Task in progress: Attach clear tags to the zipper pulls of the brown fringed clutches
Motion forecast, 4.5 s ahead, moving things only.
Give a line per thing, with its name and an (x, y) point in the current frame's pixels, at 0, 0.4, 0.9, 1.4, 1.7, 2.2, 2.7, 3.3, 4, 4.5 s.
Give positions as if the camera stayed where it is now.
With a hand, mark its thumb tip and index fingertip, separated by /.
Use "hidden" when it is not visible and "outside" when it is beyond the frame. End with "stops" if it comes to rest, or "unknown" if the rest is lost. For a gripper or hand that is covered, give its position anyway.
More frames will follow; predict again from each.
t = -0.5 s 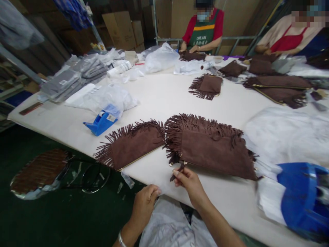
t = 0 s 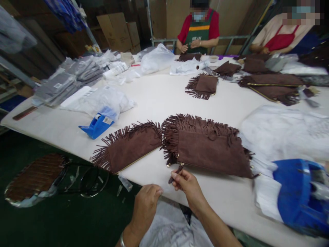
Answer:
small clear plastic sleeve: (162, 191) (164, 192) (172, 189) (176, 188) (178, 188) (181, 179) (183, 177) (185, 176) (185, 177) (186, 178)
left hand: (160, 192)/(162, 193) (162, 192)/(163, 194) (168, 189)/(165, 198) (176, 181)/(176, 183) (177, 178)/(179, 178) (178, 175)/(178, 174) (182, 169)/(183, 167) (185, 166)/(186, 167) (184, 165)/(188, 165) (186, 167)/(187, 169)
right hand: (173, 173)/(173, 175) (175, 173)/(176, 177) (177, 174)/(177, 180) (182, 175)/(179, 173) (182, 183)/(183, 186) (187, 172)/(187, 176) (188, 175)/(189, 173) (192, 171)/(189, 172) stops

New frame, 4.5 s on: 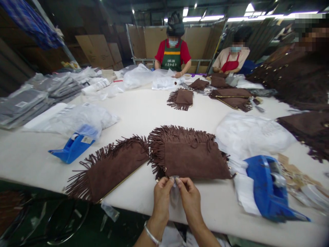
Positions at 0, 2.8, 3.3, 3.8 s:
right hand: (179, 180)/(178, 183) (308, 210)/(307, 216) (326, 220)/(324, 226) (291, 234)/outside

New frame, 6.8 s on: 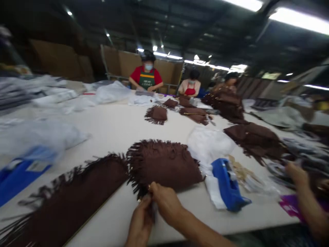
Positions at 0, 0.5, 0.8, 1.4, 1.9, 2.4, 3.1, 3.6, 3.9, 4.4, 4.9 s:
small clear plastic sleeve: (154, 210) (154, 209) (154, 209) (158, 213) (157, 212) (156, 214) (159, 212) (160, 213) (159, 215) (161, 211) (164, 227)
brown fringed clutch: (163, 167) (163, 167) (163, 167) (163, 167) (163, 167) (163, 167) (163, 167) (163, 167) (163, 167) (163, 167) (173, 180)
right hand: (155, 198)/(151, 193) (158, 194)/(158, 195) (156, 195)/(157, 201) (156, 194)/(157, 201) (157, 196)/(158, 202) (157, 195)/(159, 202) (164, 208)/(157, 197) (164, 214)/(158, 199) (168, 212)/(164, 206) (177, 191)/(175, 192) (188, 185)/(184, 182)

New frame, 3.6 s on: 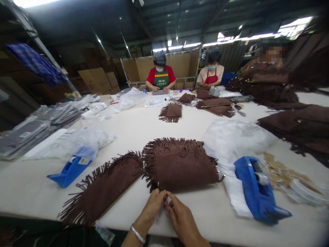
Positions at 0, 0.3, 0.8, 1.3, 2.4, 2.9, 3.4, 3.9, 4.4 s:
small clear plastic sleeve: (166, 206) (163, 208) (164, 204) (167, 220) (93, 235) (97, 231) (100, 227) (103, 224) (103, 224)
brown fringed clutch: (181, 167) (181, 167) (181, 167) (180, 176) (108, 182) (113, 178) stops
left hand: (168, 190)/(168, 196) (166, 191)/(167, 193) (163, 182)/(167, 184) (163, 192)/(166, 193) (67, 223)/(58, 220) unknown
right hand: (172, 208)/(167, 194) (176, 207)/(173, 201) (185, 189)/(185, 189) (197, 184)/(195, 180) (123, 181)/(128, 183) (180, 194)/(182, 197) outside/(321, 234) (212, 217)/(214, 233) (186, 169)/(184, 175)

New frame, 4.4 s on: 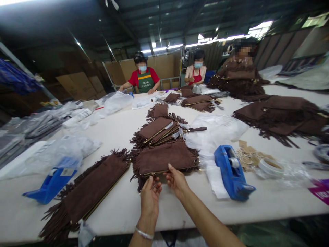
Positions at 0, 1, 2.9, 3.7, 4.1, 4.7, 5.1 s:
brown fringed clutch: (164, 158) (165, 161) (162, 165) (163, 161) stops
small clear plastic sleeve: hidden hidden hidden hidden (218, 187) (217, 203) (200, 213)
left hand: (153, 178)/(154, 177) (153, 182)/(157, 183) (156, 186)/(156, 184) (147, 194)/(146, 190) (209, 197)/(217, 185) (217, 207)/(217, 196) (194, 210)/(192, 218)
right hand: (169, 165)/(168, 171) (170, 169)/(169, 176) (276, 192)/(275, 202) (227, 193)/(226, 194) (229, 196)/(225, 198) (230, 203)/(232, 212) (207, 202)/(210, 212)

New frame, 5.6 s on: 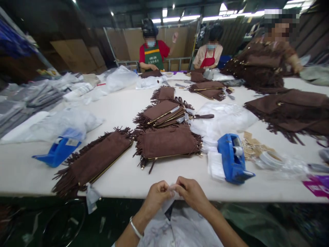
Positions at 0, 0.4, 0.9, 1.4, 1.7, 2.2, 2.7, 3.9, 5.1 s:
small clear plastic sleeve: (171, 194) (139, 200) (138, 192) (143, 185) (143, 183) (144, 182) (146, 181) (147, 177) (156, 174)
left hand: (175, 193)/(168, 194) (141, 192)/(142, 197) (139, 187)/(141, 189) (145, 182)/(145, 180) (143, 183)/(142, 180) (144, 180)/(142, 176) (144, 179)/(142, 177) (146, 178)/(145, 176) (155, 167)/(157, 168)
right hand: (174, 184)/(178, 191) (149, 167)/(152, 170) (147, 166)/(150, 173) (150, 165)/(153, 171) (150, 165)/(152, 171) (150, 165)/(153, 171) (151, 165)/(155, 172) (151, 165)/(155, 172) (159, 168)/(159, 170)

